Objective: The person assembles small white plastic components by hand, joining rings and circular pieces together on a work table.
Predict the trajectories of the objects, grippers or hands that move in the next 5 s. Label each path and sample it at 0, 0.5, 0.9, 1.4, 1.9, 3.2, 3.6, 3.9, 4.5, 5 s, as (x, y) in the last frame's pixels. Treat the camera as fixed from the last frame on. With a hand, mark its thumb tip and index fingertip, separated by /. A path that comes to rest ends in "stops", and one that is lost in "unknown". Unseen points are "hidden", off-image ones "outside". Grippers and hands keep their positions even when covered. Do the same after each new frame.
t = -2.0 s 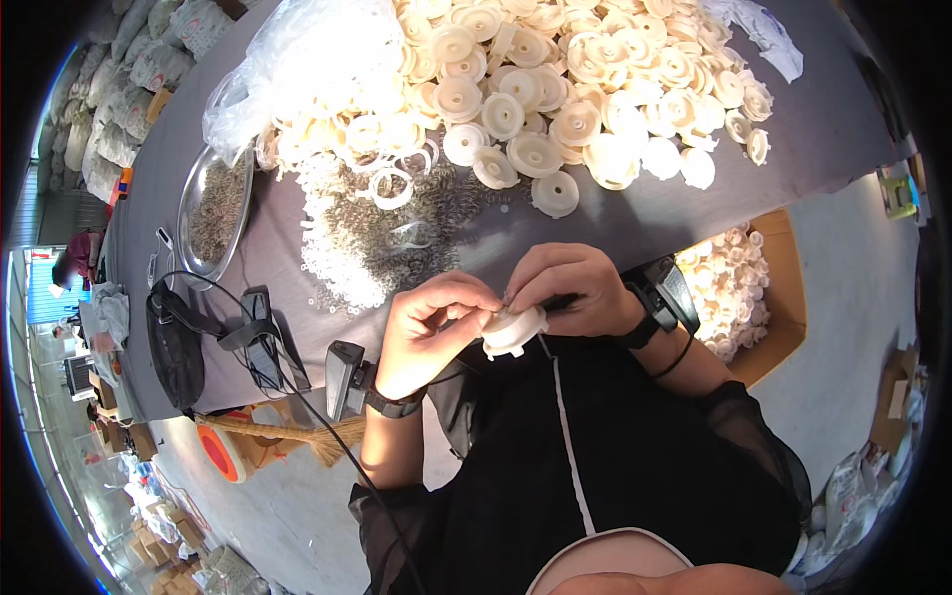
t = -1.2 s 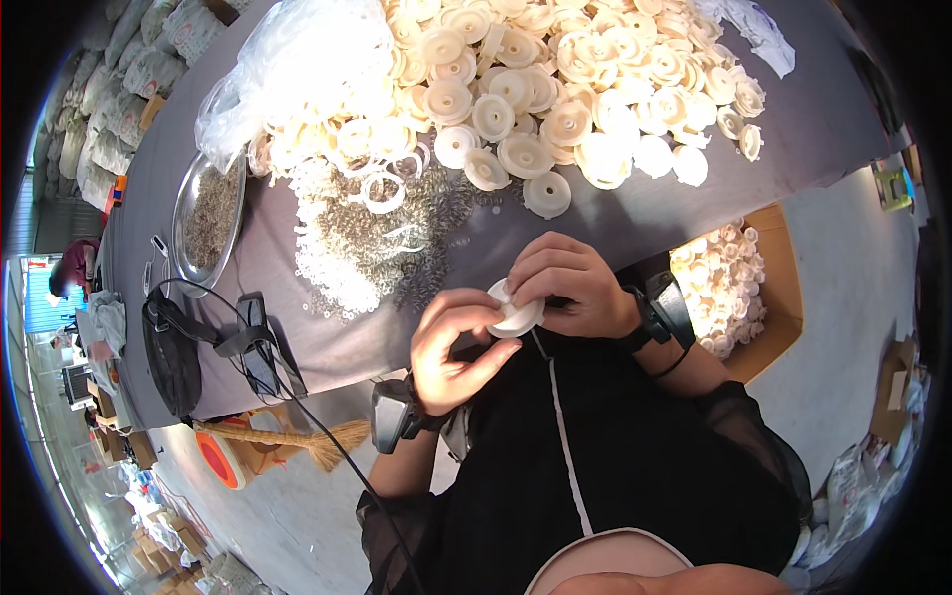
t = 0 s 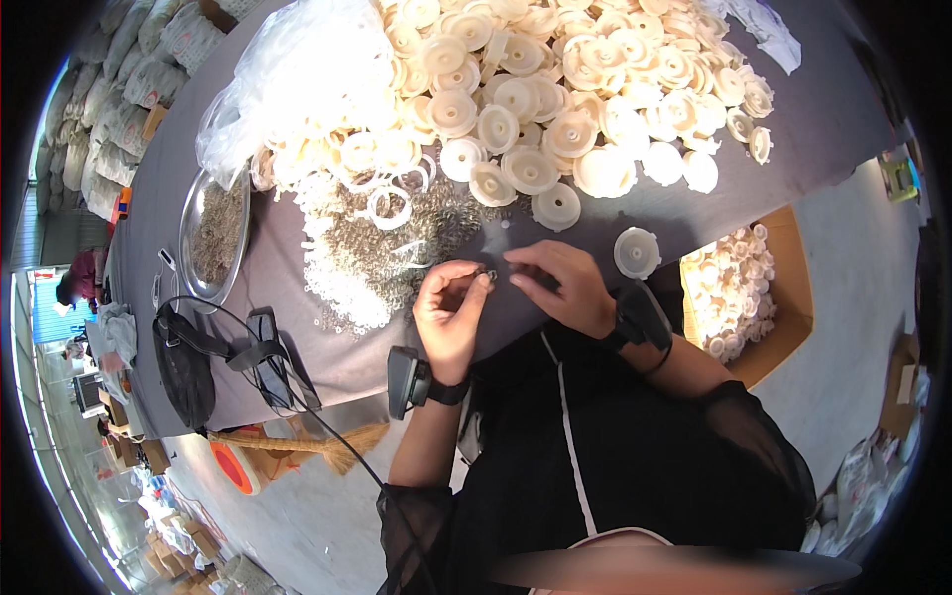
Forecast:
white round plastic cap: (492, 183) (492, 183) (492, 183) (492, 183) (492, 183) (492, 183) (492, 183) (492, 183) (481, 167) (479, 220)
small white plastic pin: hidden hidden hidden hidden hidden (493, 278) (488, 285) (495, 279) (531, 233) (492, 240)
small metal spring: (489, 275) (506, 263) (496, 291) (467, 293) hidden (480, 280) (480, 284) (486, 279) hidden hidden
left hand: (482, 280)/(473, 262) (503, 271)/(500, 259) (495, 300)/(490, 293) (467, 307)/(459, 293) (347, 285)/(347, 275) (479, 296)/(471, 284) (476, 296)/(469, 278) (473, 285)/(463, 259) (487, 182)/(462, 154) (468, 242)/(458, 222)
right hand: (517, 281)/(512, 257) (570, 226)/(564, 216) (505, 229)/(503, 216) (485, 269)/(478, 250) (499, 275)/(497, 267) (507, 278)/(496, 266) (500, 288)/(492, 278) (504, 286)/(495, 273) (536, 244)/(529, 227) (501, 246)/(491, 231)

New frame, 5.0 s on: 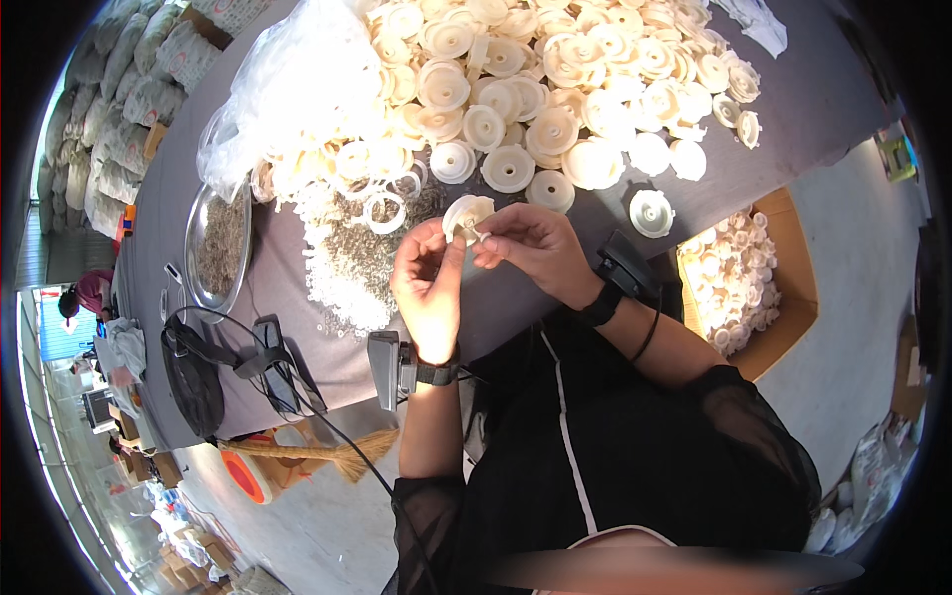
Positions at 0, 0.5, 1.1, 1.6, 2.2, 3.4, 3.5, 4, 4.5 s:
white round plastic cap: (467, 219) (476, 238) (494, 265) (548, 234) (515, 258) (504, 328) (503, 328) (507, 322) (504, 318)
left hand: (459, 241)/(448, 222) (469, 260)/(456, 243) (488, 290)/(474, 269) (449, 280)/(440, 262) (307, 301)/(301, 296) (492, 322)/(491, 313) (486, 322)/(487, 312) (486, 321)/(494, 310) (506, 337)/(495, 321)
right hand: (491, 243)/(481, 230) (492, 256)/(484, 248) (499, 280)/(493, 243) (554, 230)/(535, 219) (517, 261)/(506, 242) (523, 323)/(516, 305) (524, 322)/(517, 304) (519, 320)/(519, 298) (519, 314)/(523, 294)

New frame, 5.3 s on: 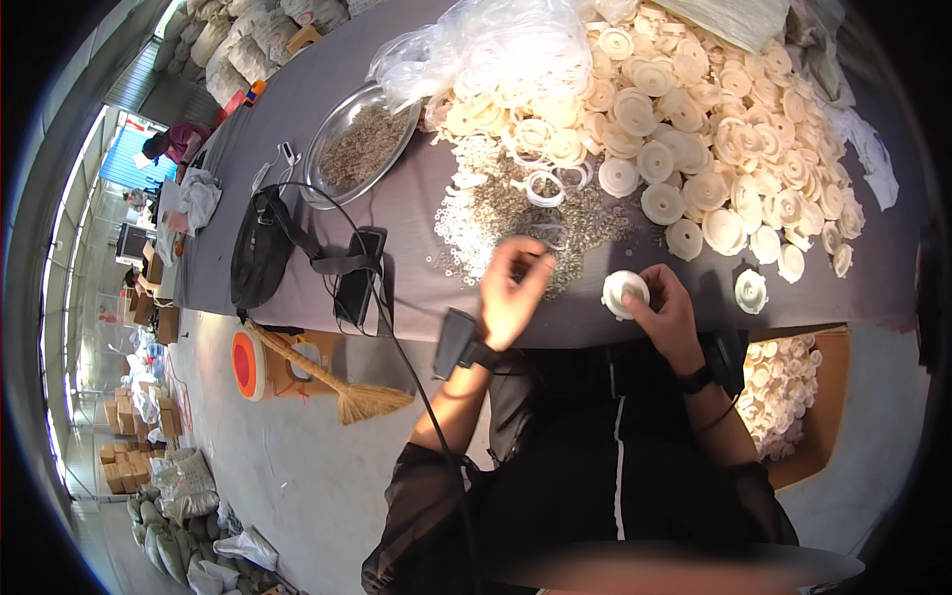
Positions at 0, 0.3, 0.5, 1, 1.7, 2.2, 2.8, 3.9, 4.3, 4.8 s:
white round plastic cap: (625, 295) (612, 274) stops
white round plastic cap: (619, 176) (619, 176) (619, 176) (619, 176) (619, 176) (619, 176) (619, 176) (619, 176) (611, 178) (636, 247)
small white plastic pin: hidden hidden hidden hidden (665, 260) (667, 257) (643, 267) (660, 255) (664, 254) (645, 256)
left hand: (550, 262)/(541, 249) (447, 203)/(443, 188) (450, 205)/(444, 191) (438, 200)/(433, 193) (627, 236)/(631, 225) (627, 240)/(631, 225) (624, 275)/(632, 256) (625, 223)/(630, 193) (612, 195)/(610, 159) (610, 255)/(619, 226)
right hand: (625, 297)/(636, 284) (631, 288)/(652, 246) (633, 296)/(645, 259) (633, 296)/(639, 268) (667, 271)/(665, 254) (671, 268)/(665, 252) (647, 277)/(642, 260) (668, 262)/(658, 250) (670, 262)/(666, 251) (652, 267)/(647, 253)

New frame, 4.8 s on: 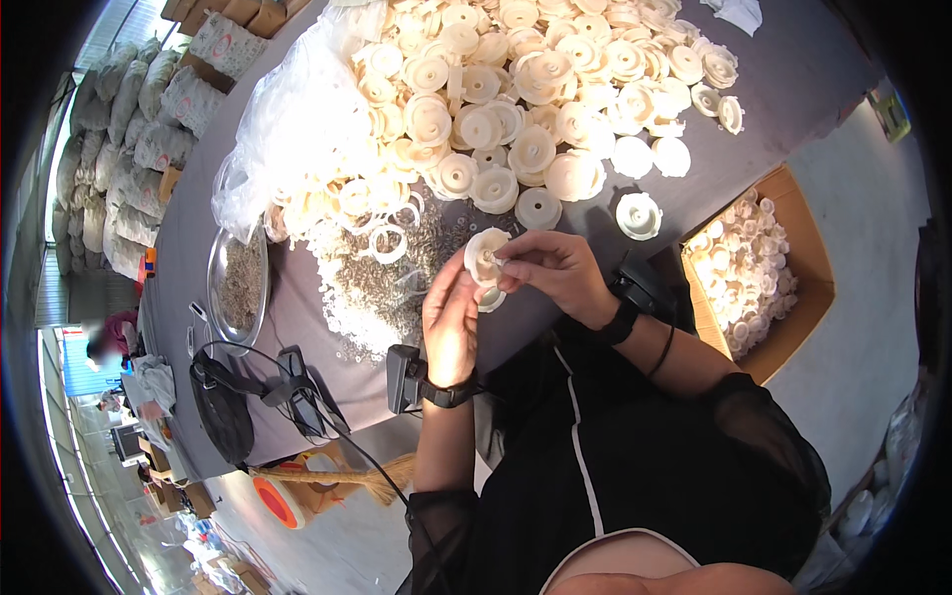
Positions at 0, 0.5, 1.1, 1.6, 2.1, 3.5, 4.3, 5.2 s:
white round plastic cap: (486, 256) (485, 283) (505, 295) (539, 252) (502, 302) (497, 344) (520, 282) (513, 242)
left hand: (464, 280)/(463, 244) (467, 301)/(466, 273) (485, 310)/(484, 282) (312, 328)/(312, 322) (346, 306)/(342, 304) (498, 366)/(478, 339) (492, 333)/(470, 304) (337, 355)/(322, 345)
right hand: (510, 267)/(500, 256) (498, 295)/(496, 270) (513, 303)/(511, 279) (540, 248)/(527, 242) (507, 305)/(506, 283) (510, 342)/(504, 328) (515, 297)/(519, 266) (540, 250)/(530, 239)

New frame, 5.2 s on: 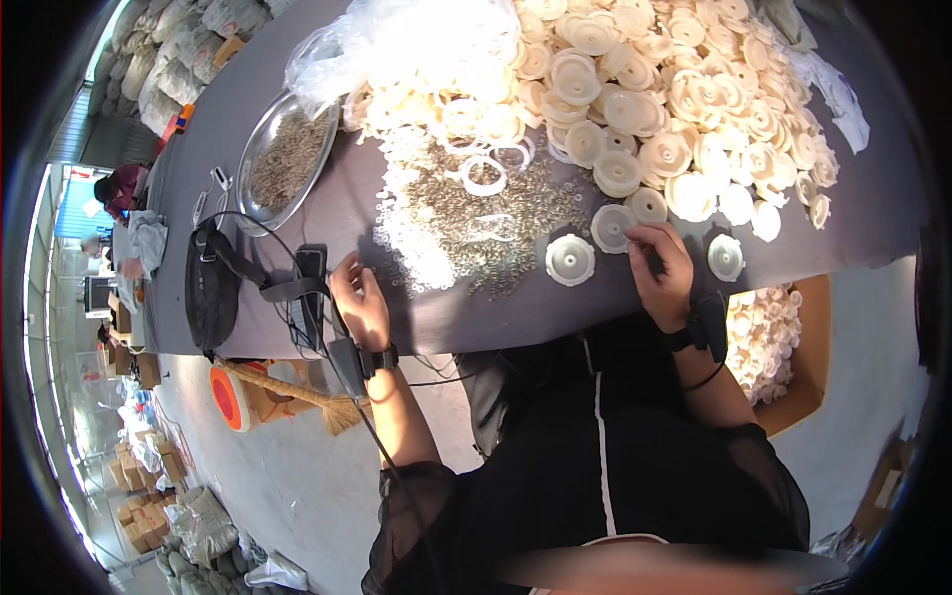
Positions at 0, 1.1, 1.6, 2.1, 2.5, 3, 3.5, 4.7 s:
small white plastic pin: hidden (570, 287) (580, 281) (574, 281) (573, 281) (576, 282) (555, 285) (629, 239)
left hand: (368, 270)/(355, 254) (559, 297)/(554, 283) (499, 285)/(493, 269) (520, 276)/(523, 265) (517, 273)/(517, 259) (515, 272)/(517, 254) (545, 291)/(548, 271) (544, 115)/(538, 102)
right hand: (632, 246)/(630, 232) (578, 297)/(567, 282) (590, 284)/(579, 273) (585, 284)/(577, 270) (583, 284)/(576, 271) (586, 284)/(577, 273) (569, 289)/(560, 277) (635, 250)/(628, 231)

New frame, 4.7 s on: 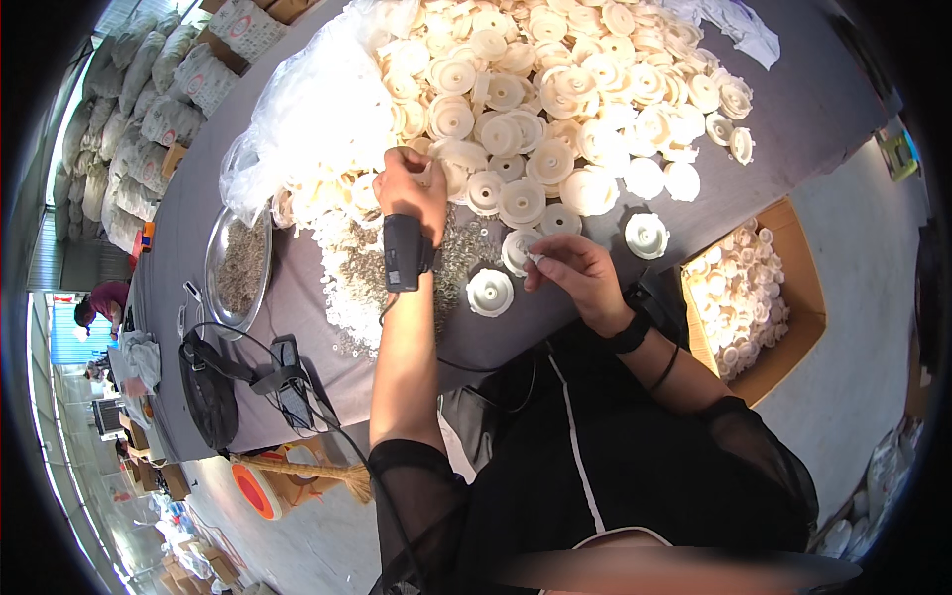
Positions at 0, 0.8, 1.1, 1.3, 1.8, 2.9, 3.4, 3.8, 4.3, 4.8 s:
white round plastic cap: (421, 155) (488, 254) (491, 272) (494, 277) (510, 292) (520, 297) (533, 283) (527, 301) (493, 354) (499, 355)
small white plastic pin: (534, 257) (497, 279) (496, 294) hidden hidden hidden hidden hidden hidden hidden
left hand: (434, 167)/(425, 157) (472, 266)/(459, 259) (481, 288)/(470, 268) (483, 296)/(473, 276) (497, 315)/(485, 292) (488, 330)/(473, 305) (325, 339)/(322, 334) (331, 319)/(327, 317) (467, 339)/(465, 327) (479, 349)/(483, 338)
right hand: (543, 266)/(531, 250) (511, 283)/(502, 269) (508, 297)/(501, 285) (512, 299)/(508, 284) (516, 317)/(510, 259) (525, 300)/(513, 272) (536, 279)/(518, 261) (528, 303)/(521, 274) (510, 345)/(498, 337) (515, 351)/(504, 339)

